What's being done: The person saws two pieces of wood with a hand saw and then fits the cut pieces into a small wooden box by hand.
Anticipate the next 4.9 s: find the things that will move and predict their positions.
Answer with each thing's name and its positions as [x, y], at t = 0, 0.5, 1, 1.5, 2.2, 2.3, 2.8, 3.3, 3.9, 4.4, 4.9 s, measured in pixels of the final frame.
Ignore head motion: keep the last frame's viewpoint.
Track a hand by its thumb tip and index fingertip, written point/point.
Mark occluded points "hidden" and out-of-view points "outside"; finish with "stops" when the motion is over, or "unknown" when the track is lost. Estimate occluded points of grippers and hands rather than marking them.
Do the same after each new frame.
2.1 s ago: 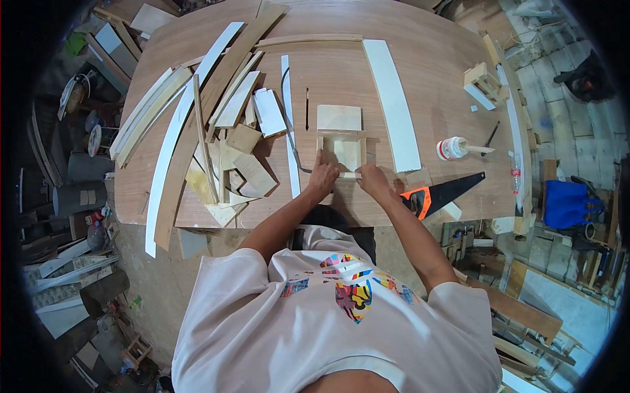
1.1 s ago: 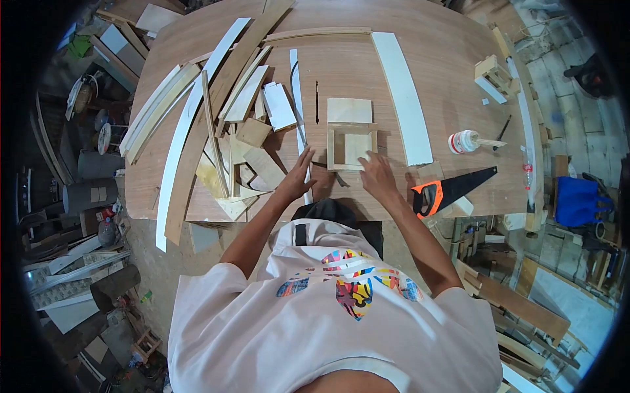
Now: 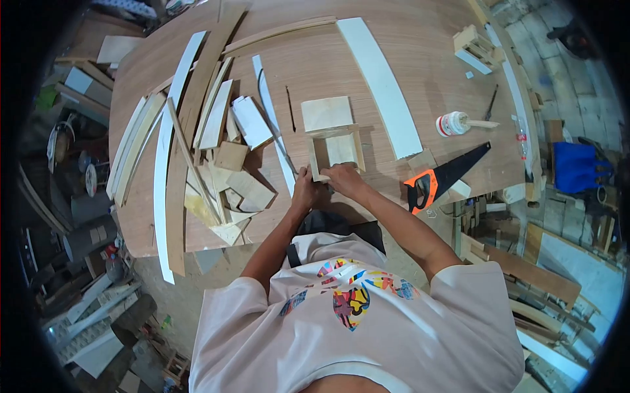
left hand: [320, 182]/[318, 168] [323, 182]/[321, 171] [319, 182]/[319, 172] [316, 183]/[318, 175] [316, 182]/[316, 170] [314, 183]/[312, 168] [331, 182]/[331, 163] [327, 180]/[328, 171] stops
right hand: [328, 181]/[326, 174] [329, 177]/[326, 174] [330, 176]/[328, 175] [331, 179]/[326, 174] [332, 175]/[331, 170] [345, 164]/[344, 158] [373, 182]/[370, 181] [381, 184]/[378, 179] [356, 175]/[353, 166] [349, 178]/[350, 169] [347, 180]/[344, 168]

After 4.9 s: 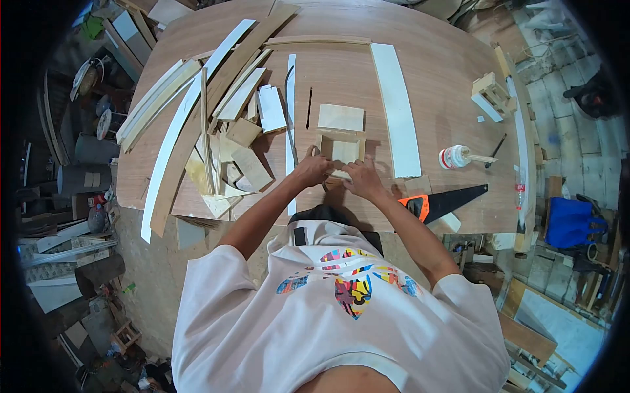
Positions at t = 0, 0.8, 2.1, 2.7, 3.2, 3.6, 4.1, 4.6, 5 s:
right hand: [344, 182]/[344, 170] [344, 178]/[344, 172] [345, 180]/[345, 171] [345, 179]/[345, 173] [350, 170]/[347, 158] [358, 176]/[355, 168] stops

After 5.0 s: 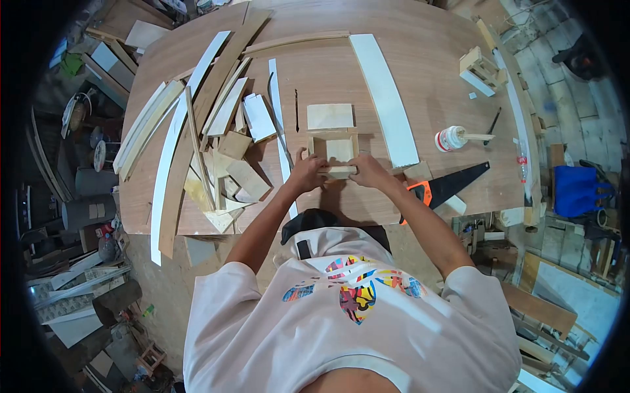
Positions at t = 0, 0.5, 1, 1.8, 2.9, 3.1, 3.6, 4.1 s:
small rectangular plywood side panel: [338, 171] [346, 155] [343, 164] [337, 169] [339, 173] stops
left hand: [326, 181]/[325, 170] [341, 166]/[335, 158] [330, 172]/[332, 167] [315, 177]/[322, 164] [326, 183]/[321, 176] [328, 181]/[324, 174] [327, 179]/[323, 174] [326, 175]/[325, 173]

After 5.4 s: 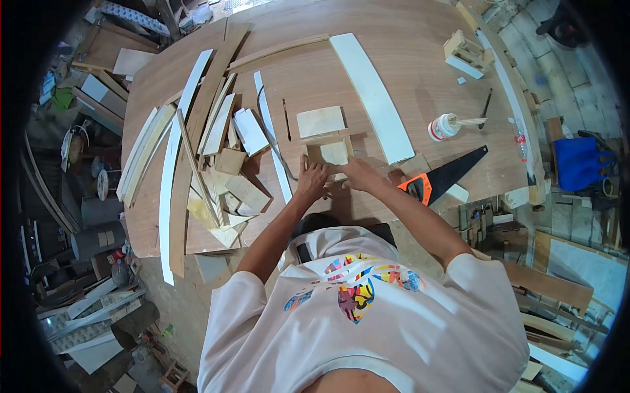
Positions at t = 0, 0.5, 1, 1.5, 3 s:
left hand: [327, 189]/[324, 170] [342, 184]/[341, 166] [343, 181]/[344, 171] [342, 182]/[345, 171] [336, 185]/[339, 177]
right hand: [349, 178]/[345, 170] [422, 195]/[419, 192] [415, 191]/[411, 189] [450, 159]/[447, 155] [357, 178]/[344, 167]

